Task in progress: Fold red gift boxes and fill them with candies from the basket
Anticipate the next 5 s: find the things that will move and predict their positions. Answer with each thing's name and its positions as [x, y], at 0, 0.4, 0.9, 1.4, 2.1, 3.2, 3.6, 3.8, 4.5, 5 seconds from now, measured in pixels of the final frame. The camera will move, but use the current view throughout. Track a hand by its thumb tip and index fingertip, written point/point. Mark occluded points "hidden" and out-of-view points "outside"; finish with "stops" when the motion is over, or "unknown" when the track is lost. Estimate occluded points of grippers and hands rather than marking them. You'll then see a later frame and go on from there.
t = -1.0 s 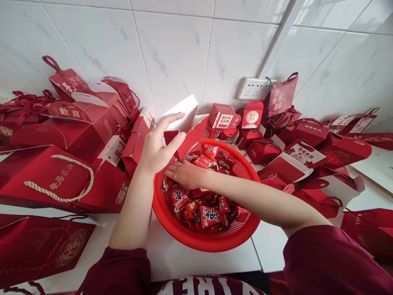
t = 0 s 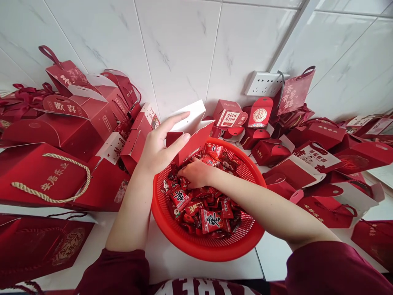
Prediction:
flat red gift box with window: [189, 134] [192, 134] [193, 135] [192, 137] [193, 146] [197, 163] [192, 146] [196, 149] [203, 153] [200, 151]
shiny orange-red candy: hidden hidden hidden hidden hidden [239, 166] [239, 168] [241, 167] [241, 164] [228, 166]
left hand: [190, 136]/[192, 115] [190, 136]/[192, 115] [191, 136]/[194, 114] [187, 134]/[193, 116] [188, 143]/[199, 143] [196, 166]/[195, 173] [191, 140]/[197, 137] [195, 142]/[202, 139] [188, 154]/[214, 152] [185, 151]/[206, 148]
right hand: [188, 186]/[181, 179] [186, 188]/[184, 179] [187, 191]/[181, 177] [184, 187]/[181, 178] [194, 185]/[190, 188] [243, 173]/[238, 164] [243, 172]/[235, 151] [244, 171]/[236, 146] [250, 167]/[245, 162] [242, 170]/[230, 156]

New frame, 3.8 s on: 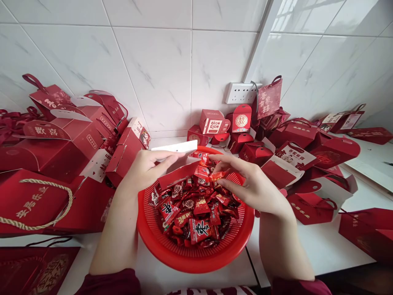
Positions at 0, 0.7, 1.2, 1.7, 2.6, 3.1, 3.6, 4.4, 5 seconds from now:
flat red gift box with window: [176, 162] [179, 167] [178, 164] [182, 181] [187, 184] [186, 180] [171, 160] [175, 161] [176, 162]
shiny orange-red candy: [216, 176] [214, 174] [204, 176] [210, 192] [196, 184] hidden hidden hidden hidden
left hand: [174, 156]/[182, 152] [166, 169]/[186, 165] [165, 165]/[182, 161] [173, 178]/[196, 174] [173, 179]/[191, 161] [173, 176]/[191, 158] [156, 151]/[162, 130] [163, 151]/[170, 136] [164, 153]/[173, 137]
right hand: [220, 179]/[210, 157] [222, 176]/[217, 172] [217, 179]/[205, 167] [223, 186]/[215, 184] [210, 186]/[208, 185] [206, 185]/[195, 177] [231, 168]/[223, 169] [220, 191]/[218, 183] [221, 201]/[213, 189]

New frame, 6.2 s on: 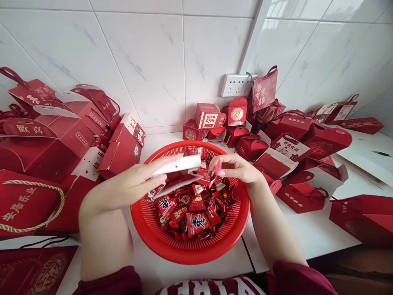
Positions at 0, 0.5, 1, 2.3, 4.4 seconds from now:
flat red gift box with window: [178, 174] [174, 169] [180, 180] [196, 181] [110, 210]
red candy packet: [216, 170] [219, 185] [207, 179] hidden hidden
left hand: [167, 173]/[181, 153] [164, 175]/[179, 163] [177, 165]/[192, 154] [182, 163]/[187, 155] [94, 216]/[86, 214]
right hand: [217, 174]/[213, 173] [228, 181]/[224, 177] [222, 172]/[219, 169] [210, 160]/[199, 149] unknown

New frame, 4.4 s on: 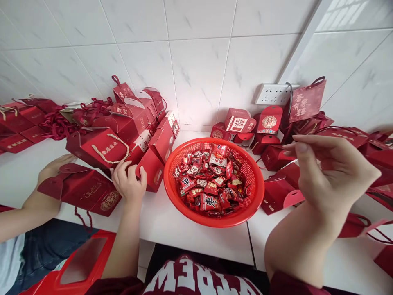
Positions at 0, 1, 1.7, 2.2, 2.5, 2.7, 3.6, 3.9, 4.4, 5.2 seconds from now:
flat red gift box with window: [150, 170] [150, 165] [146, 162] stops
small red gift box with ribbon: [353, 217] [353, 217] [353, 217] [353, 217] [341, 204] [355, 202] [219, 132] [212, 141] [208, 152] [207, 158]
left hand: [142, 170]/[138, 167] [147, 168]/[143, 156] [188, 174]/[190, 172] [188, 171]/[188, 169] [188, 172]/[189, 169] [189, 172]/[190, 171] [198, 143]/[190, 150] [192, 145]/[188, 151] [190, 151]/[186, 162] [200, 146]/[210, 144]

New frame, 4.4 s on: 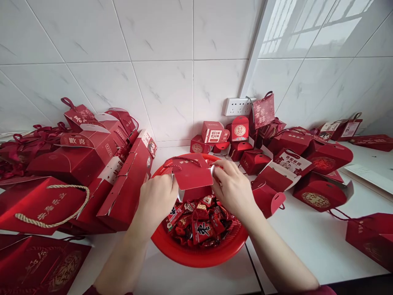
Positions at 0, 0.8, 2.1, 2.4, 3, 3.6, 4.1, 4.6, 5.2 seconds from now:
small red gift box with ribbon: [194, 178] [193, 187] [199, 172] [182, 165] [182, 163] [183, 163] [181, 161] [178, 160] [184, 172]
left hand: [173, 179]/[171, 194] [184, 174]/[194, 170] [195, 195]/[192, 157] [172, 160]/[174, 153] [173, 158]/[173, 155] [173, 160]/[174, 157] [171, 158]/[175, 154] [165, 156]/[173, 154] [175, 170]/[177, 159]
right hand: [212, 177]/[212, 180] [208, 181]/[209, 188] [204, 190]/[196, 190] [220, 174]/[212, 162] [224, 174]/[216, 176] [220, 207]/[219, 207] [223, 204]/[220, 205] [191, 197]/[185, 200] [186, 219]/[181, 217]

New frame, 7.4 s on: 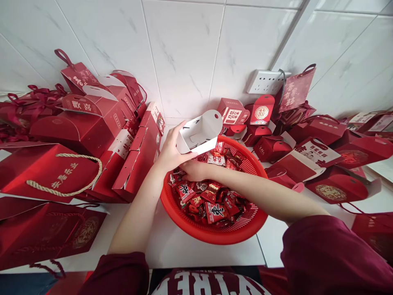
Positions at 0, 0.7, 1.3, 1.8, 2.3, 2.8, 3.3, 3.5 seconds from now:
small red gift box with ribbon: [198, 135] [203, 145] [203, 148] [206, 149] stops
red and white candy packet: hidden [215, 155] [204, 138] [203, 141] [201, 153] hidden hidden hidden
left hand: [197, 154]/[189, 121] [203, 166]/[195, 121] [202, 165]/[198, 125] unknown
right hand: [183, 176]/[174, 166] [220, 163]/[212, 157] [211, 142]/[206, 134] [210, 140]/[205, 141] [207, 147]/[200, 149] [207, 157]/[204, 159] [206, 152]/[203, 156] [205, 155]/[202, 158]

